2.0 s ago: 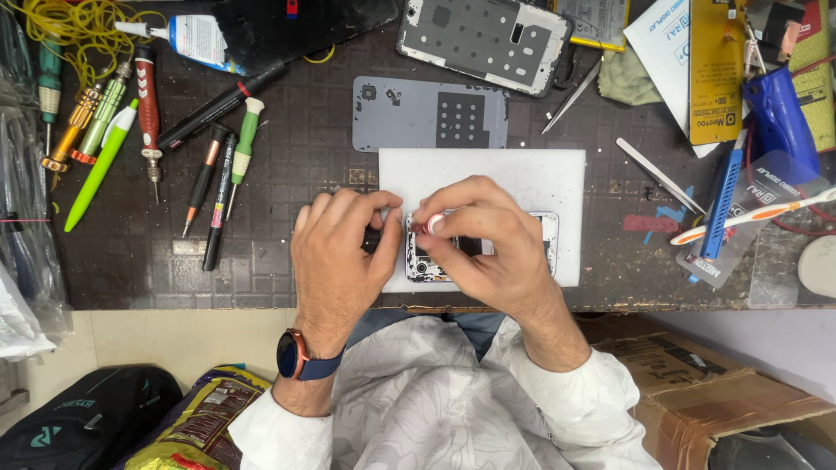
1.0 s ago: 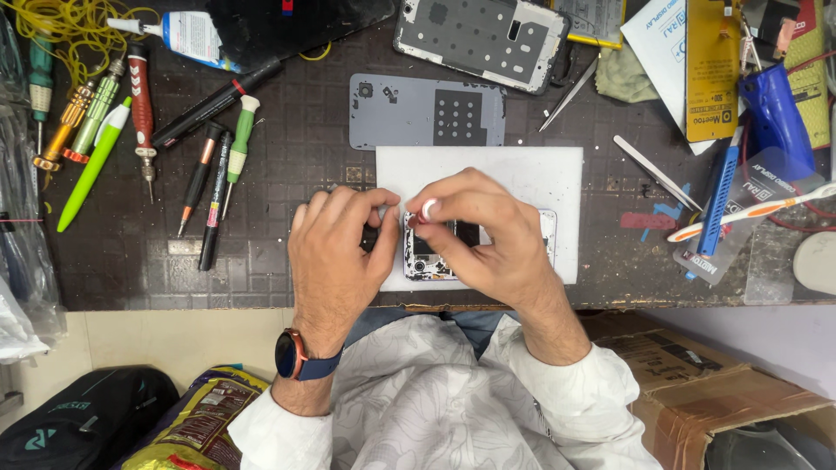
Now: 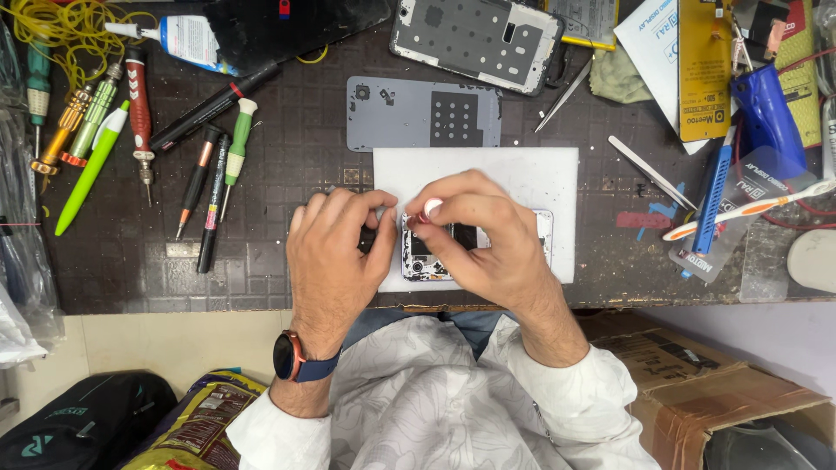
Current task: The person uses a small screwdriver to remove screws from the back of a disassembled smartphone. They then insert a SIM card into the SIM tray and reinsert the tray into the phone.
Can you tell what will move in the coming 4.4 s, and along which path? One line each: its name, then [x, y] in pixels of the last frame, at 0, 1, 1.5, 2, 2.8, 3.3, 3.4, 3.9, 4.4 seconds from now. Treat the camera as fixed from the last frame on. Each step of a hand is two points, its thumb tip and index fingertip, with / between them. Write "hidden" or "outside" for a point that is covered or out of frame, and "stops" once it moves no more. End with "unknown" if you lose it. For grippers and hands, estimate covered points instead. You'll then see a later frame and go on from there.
pink-red precision screwdriver: [423, 215] hidden hidden hidden [438, 218] [466, 208] [469, 208] [538, 205] hidden
left hand: [394, 214]/[390, 203] [394, 218]/[390, 203] [391, 221]/[385, 208] [393, 221]/[387, 208] [393, 221]/[391, 207] [403, 230]/[400, 217] [403, 231]/[400, 220] [411, 219]/[408, 207] [407, 170]/[386, 129]
right hand: [419, 224]/[437, 205] [400, 243]/[419, 211] [416, 241]/[408, 213] [409, 241]/[412, 209] [440, 230]/[428, 209] [477, 219]/[487, 192] [478, 217]/[490, 191] [550, 197]/[563, 180] [560, 247]/[583, 184]

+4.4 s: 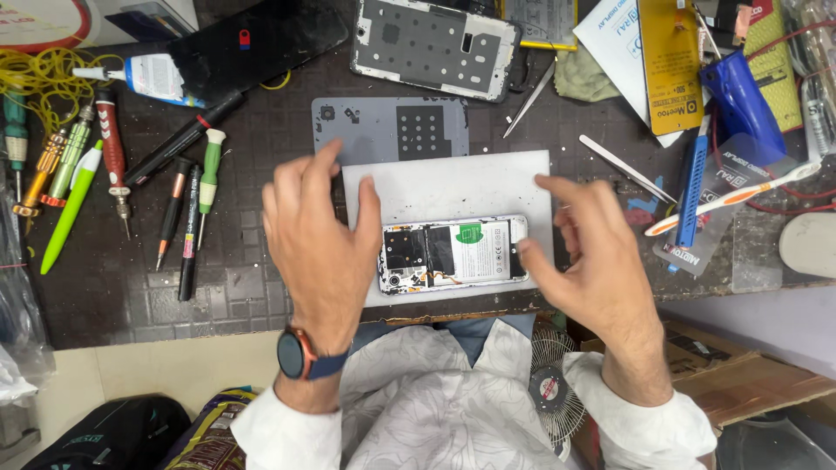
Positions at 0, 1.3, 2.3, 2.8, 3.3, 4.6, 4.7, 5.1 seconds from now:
pink-red precision screwdriver: hidden hidden [564, 235] [645, 251] [482, 209] [422, 224] stops
left hand: [364, 186]/[339, 148] [372, 286]/[340, 264] [409, 307]/[393, 229] stops
right hand: [528, 248]/[543, 185] [499, 282]/[489, 202] [531, 306]/[559, 199] [617, 252]/[612, 232] [468, 210]/[515, 164] [436, 237]/[409, 211] [436, 240]/[416, 220] [442, 243]/[432, 230]

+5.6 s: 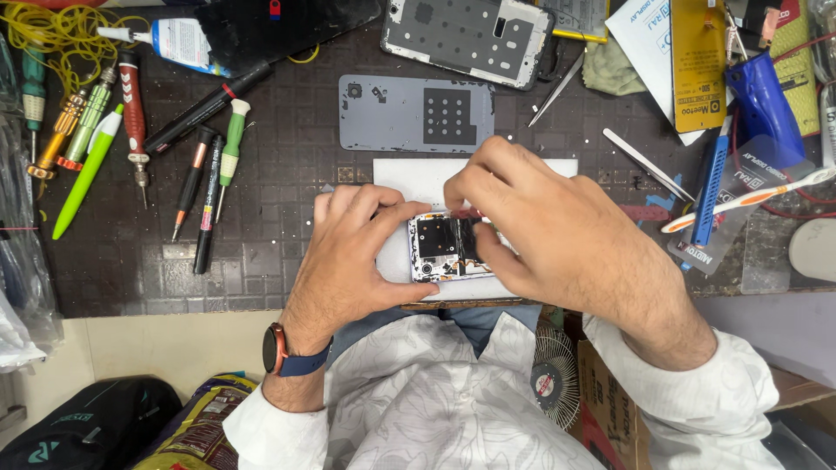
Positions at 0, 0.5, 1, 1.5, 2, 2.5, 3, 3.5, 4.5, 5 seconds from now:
pink-red precision screwdriver: [468, 214] [466, 211] [474, 209] [474, 212] [474, 216] [484, 228] [598, 241] [534, 272] [482, 316] [492, 310]
right hand: [475, 228]/[466, 203] [468, 231]/[459, 194] [464, 226]/[465, 185] [462, 230]/[464, 195] [499, 226]/[493, 218] [498, 239]/[503, 225] [629, 249]/[645, 232] [500, 278]/[569, 245] [456, 312]/[455, 314] [462, 315]/[466, 318]

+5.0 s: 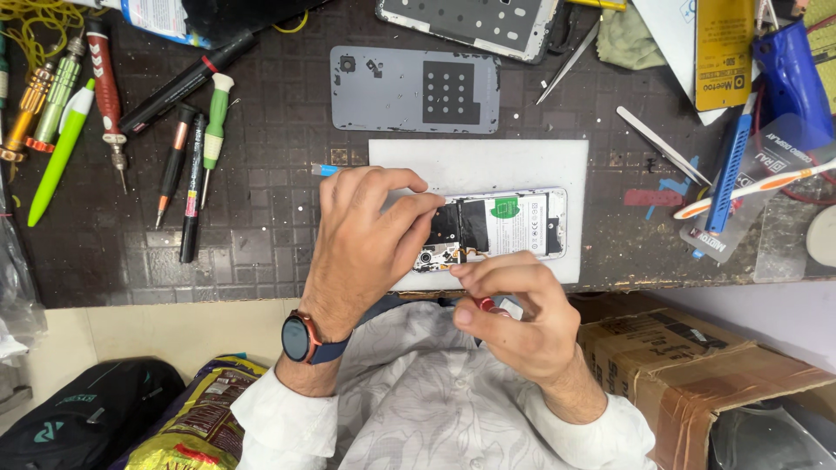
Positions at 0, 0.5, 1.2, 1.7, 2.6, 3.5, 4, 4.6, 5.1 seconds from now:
pink-red precision screwdriver: [489, 304] [479, 282] [467, 273] [458, 275] hidden hidden hidden [500, 274] [521, 231]
left hand: [424, 215]/[435, 200] [296, 202]/[187, 193] [295, 191]/[236, 195] [300, 192]/[248, 193] [308, 192]/[275, 205] [312, 191]/[292, 211] [318, 189]/[298, 209] [369, 216]/[355, 209] [430, 234]/[420, 228]
right hand: [457, 308]/[461, 314] [470, 299]/[488, 293] [475, 297]/[476, 278] [476, 308]/[467, 281] [471, 294]/[469, 271] [460, 302]/[468, 271] [459, 306]/[462, 271] [501, 281]/[499, 259] [538, 242]/[568, 232]

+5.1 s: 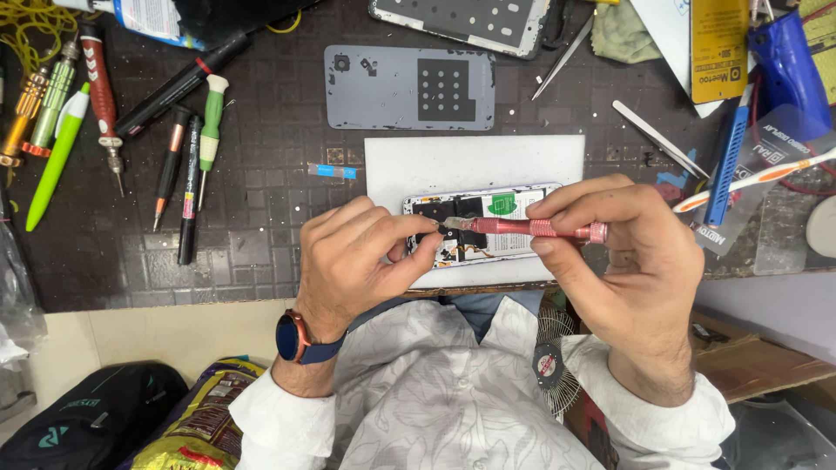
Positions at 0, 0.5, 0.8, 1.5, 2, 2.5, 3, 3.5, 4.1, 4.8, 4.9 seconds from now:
pink-red precision screwdriver: [522, 227] [524, 232] [557, 262] [477, 282] [459, 281] [440, 277] [418, 273] hidden hidden [434, 285] [435, 286]
left hand: [432, 233]/[423, 227] [423, 229]/[418, 226] [408, 187]/[404, 187] [402, 148]/[402, 140] [387, 213]/[385, 209] [396, 223]/[394, 212] stops
right hand: [539, 238]/[569, 227] [540, 242]/[571, 228] [556, 274]/[585, 250] [472, 303]/[487, 279] [450, 299]/[462, 275] [437, 296]/[410, 270] [416, 309]/[407, 282] [417, 310]/[409, 296] [448, 297]/[423, 272] [419, 301]/[405, 273] [433, 312]/[409, 284]

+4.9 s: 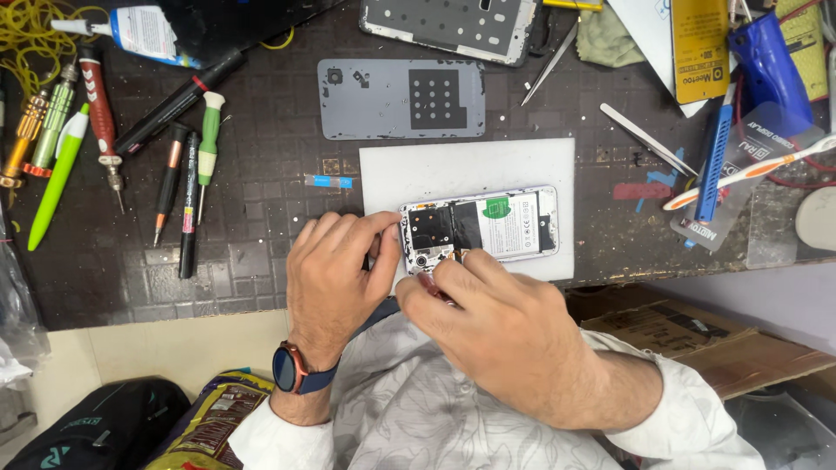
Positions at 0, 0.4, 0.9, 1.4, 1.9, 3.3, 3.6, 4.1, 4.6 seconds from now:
pink-red precision screwdriver: [438, 290] [443, 287] [451, 284] hidden hidden [550, 224] [621, 219] [629, 232] [636, 222]
left hand: [393, 228]/[393, 219] [394, 229]/[394, 218] [394, 227]/[394, 217] [394, 231]/[394, 220] [392, 231]/[393, 220] [391, 243]/[397, 231] [371, 216]/[370, 194] [369, 128]/[366, 97] [410, 181]/[411, 147]
right hand: [436, 315]/[412, 289] [417, 303]/[429, 271] [444, 303]/[424, 276] [437, 298]/[432, 268] [435, 292]/[434, 268] [575, 221]/[573, 211] [653, 213]/[640, 201] [649, 222]/[672, 199] [622, 213]/[694, 205]

